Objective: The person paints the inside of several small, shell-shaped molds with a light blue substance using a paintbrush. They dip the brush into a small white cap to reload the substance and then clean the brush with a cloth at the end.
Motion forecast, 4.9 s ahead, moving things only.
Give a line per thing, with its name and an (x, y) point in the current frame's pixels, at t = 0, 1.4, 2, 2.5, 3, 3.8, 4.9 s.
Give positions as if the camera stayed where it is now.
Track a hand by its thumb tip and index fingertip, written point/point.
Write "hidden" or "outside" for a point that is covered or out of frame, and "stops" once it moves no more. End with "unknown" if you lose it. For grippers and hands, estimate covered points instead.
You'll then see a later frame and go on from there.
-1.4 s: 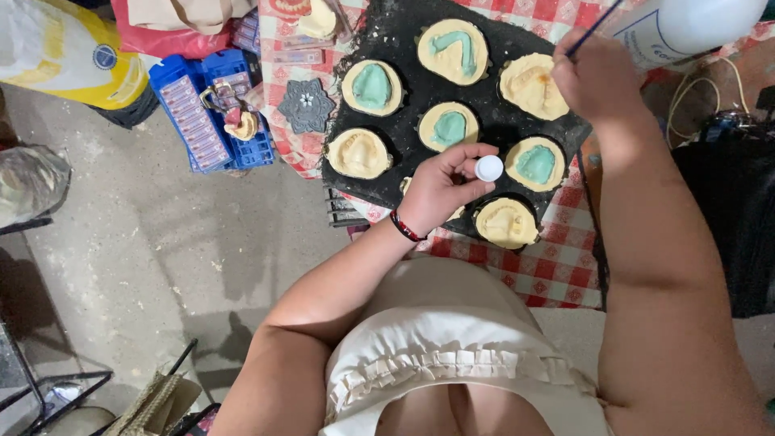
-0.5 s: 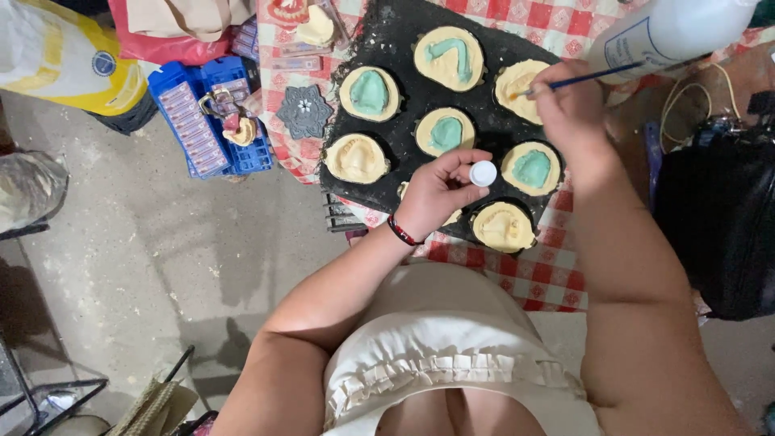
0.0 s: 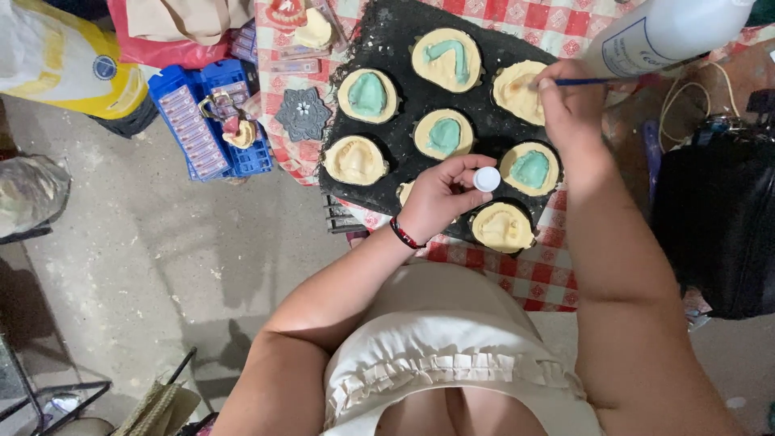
blue paintbrush: (574, 82) (601, 130) (603, 131) (582, 51) (586, 86) (607, 62) (568, 96)
right hand: (544, 79)/(537, 85) (577, 120)/(574, 123) (579, 120)/(569, 124) (554, 70)/(548, 73) (565, 81)/(563, 70) (578, 68)/(570, 69) (545, 84)/(550, 107)

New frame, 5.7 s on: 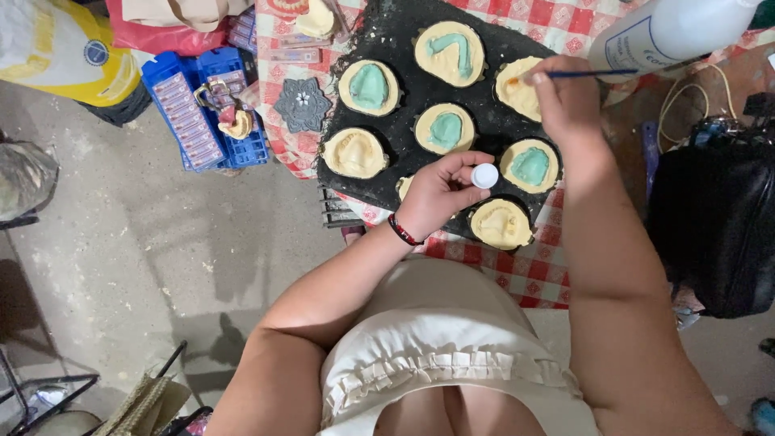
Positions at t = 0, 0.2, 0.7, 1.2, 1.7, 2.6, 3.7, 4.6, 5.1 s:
blue paintbrush: (572, 75) (572, 68) (629, 78) (582, 141) (633, 179) (601, 179) (575, 172) (615, 244) (501, 356)
small white cap: (484, 176) (485, 178) (484, 177) (482, 181) (476, 185) (475, 219) (472, 249) (466, 246) (455, 283)
left hand: (488, 195)/(490, 160) (488, 196)/(491, 162) (488, 194)/(490, 162) (485, 198)/(485, 165) (478, 202)/(478, 170) (478, 234)/(482, 205) (469, 263)/(479, 240) (465, 262)/(472, 231) (452, 300)/(462, 271)
right hand: (538, 70)/(526, 77) (531, 71)/(522, 74) (603, 79)/(583, 77) (560, 127)/(558, 125) (592, 157)/(582, 149) (560, 171)/(557, 166) (544, 166)/(538, 163) (588, 220)/(576, 211) (468, 325)/(461, 314)

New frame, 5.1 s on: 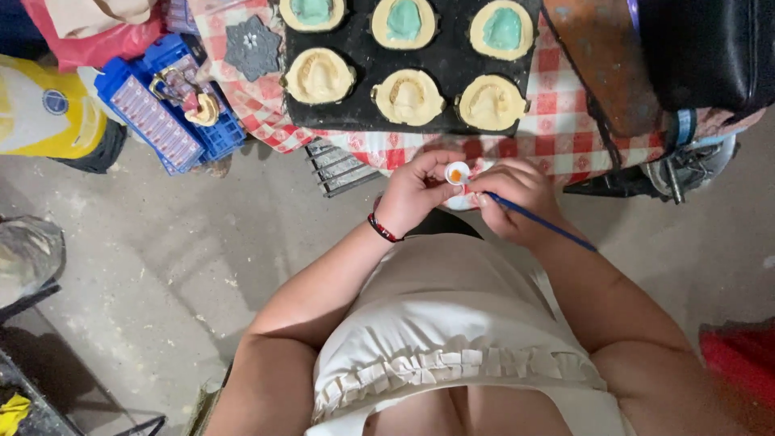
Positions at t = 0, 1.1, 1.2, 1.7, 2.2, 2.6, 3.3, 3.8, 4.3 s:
blue paintbrush: (523, 212) (522, 65) (530, 58) (528, 55) (545, 31) (579, 38) (553, 149) (558, 193) (554, 96)
small white cap: (458, 173) (471, 174) (471, 177) (466, 184) (471, 186) (475, 188) (474, 173) (480, 167) (477, 166)
left hand: (460, 191)/(461, 158) (478, 189)/(473, 159) (478, 191)/(474, 162) (472, 198)/(469, 170) (478, 201)/(473, 173) (480, 202)/(477, 174) (483, 189)/(477, 159) (489, 180)/(484, 152) (482, 180)/(478, 152)
right hand: (479, 191)/(470, 189) (496, 80)/(493, 85) (497, 78)/(495, 83) (494, 81)/(487, 91) (505, 49)/(498, 56) (536, 53)/(533, 65) (524, 134)/(518, 131) (510, 181)/(499, 180) (521, 105)/(521, 107)

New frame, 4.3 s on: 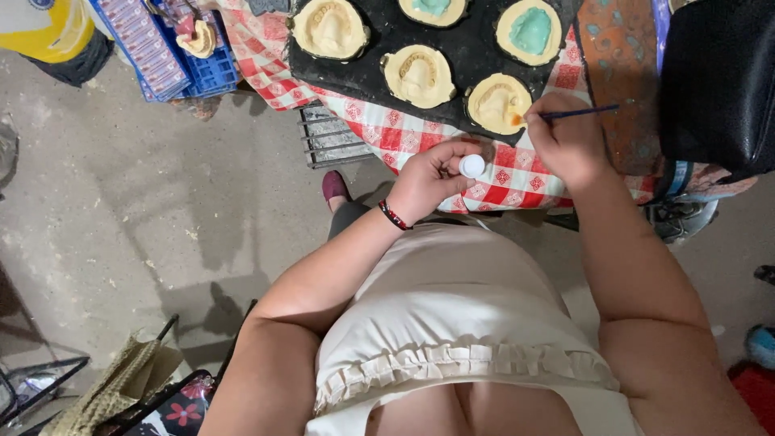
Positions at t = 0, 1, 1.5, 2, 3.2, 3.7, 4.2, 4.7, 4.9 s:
blue paintbrush: (566, 114) (568, 81) (458, 57) (460, 38) (491, 39) (560, 30) (491, 34) (473, 38) (478, 36)
small white cap: (472, 166) (468, 168) (455, 170) (437, 164) (435, 165) (436, 148) stops
left hand: (474, 182)/(477, 152) (471, 184)/(474, 156) (457, 185)/(461, 156) (443, 181)/(443, 151) (439, 182)/(440, 152) (437, 161)/(439, 134) (428, 138)/(410, 123) (426, 145)/(413, 128) (428, 133)/(414, 119)
right hand: (531, 115)/(530, 117) (534, 102)/(525, 106) (425, 63)/(424, 61) (433, 47)/(431, 54) (458, 66)/(455, 72) (558, 22)/outside (460, 47)/(453, 65) (447, 53)/(447, 65) (447, 48)/(447, 59)

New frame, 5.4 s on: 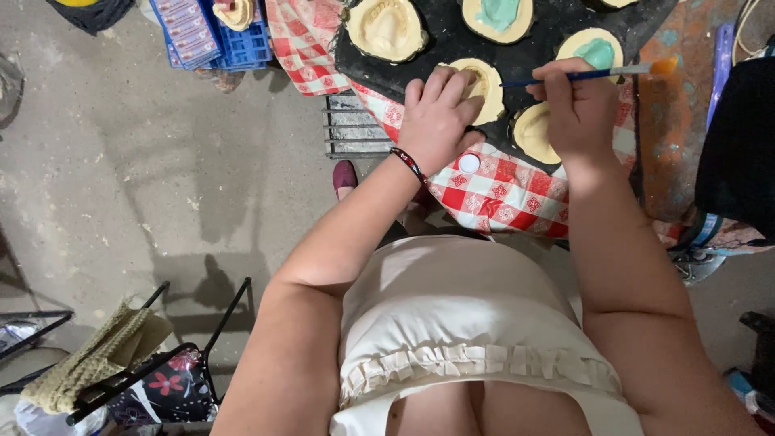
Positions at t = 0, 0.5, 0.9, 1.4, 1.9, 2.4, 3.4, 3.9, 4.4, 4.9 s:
blue paintbrush: (587, 75) (599, 81) (585, 74) (581, 58) (621, 100) outside (569, 124) outside outside outside
small white cap: (469, 162) (469, 162) (469, 162) (469, 162) (469, 162) (459, 152) (467, 98) (453, 111) (459, 119) (463, 120)
left hand: (478, 140)/(477, 102) (480, 100)/(483, 83) (466, 133)/(467, 104) (456, 175)/(453, 145) (470, 174)/(474, 150) (465, 166)/(465, 138) (475, 120)/(467, 80) (459, 131)/(454, 93) (462, 139)/(461, 100) (468, 140)/(465, 100)
right hand: (554, 69)/(536, 74) (563, 72)/(546, 77) (548, 71)/(533, 72) (536, 66)/(520, 70) (595, 96)/(611, 77) outside (523, 120)/(509, 111) outside outside outside

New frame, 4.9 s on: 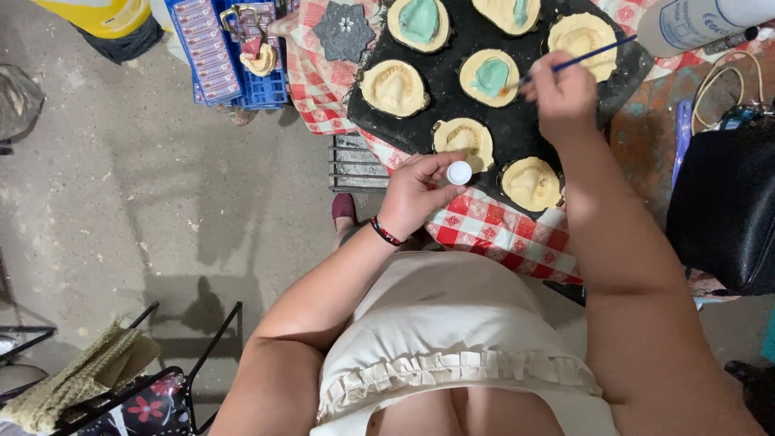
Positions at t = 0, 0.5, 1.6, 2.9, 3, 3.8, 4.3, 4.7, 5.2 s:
blue paintbrush: (569, 63) (578, 104) (564, 49) (516, 35) (554, 24) (574, 113) (542, 187) (477, 100) (435, 63)
small white cap: (459, 172) (457, 162) (457, 157) (457, 163) (457, 165) (448, 157) (440, 164) (419, 184) (385, 176)
left hand: (463, 189)/(461, 155) (461, 179)/(459, 145) (462, 171)/(461, 141) (460, 178)/(460, 148) (459, 180)/(459, 150) (458, 174)/(450, 143) (447, 182)/(441, 150) (424, 197)/(423, 172) (389, 190)/(389, 161)
right hand: (539, 66)/(530, 74) (536, 95)/(526, 104) (531, 45)/(526, 61) (489, 45)/(486, 53) (531, 20)/(521, 29) (528, 103)/(529, 101) (491, 168)/(483, 167) (449, 93)/(441, 90) (413, 64)/(414, 71)

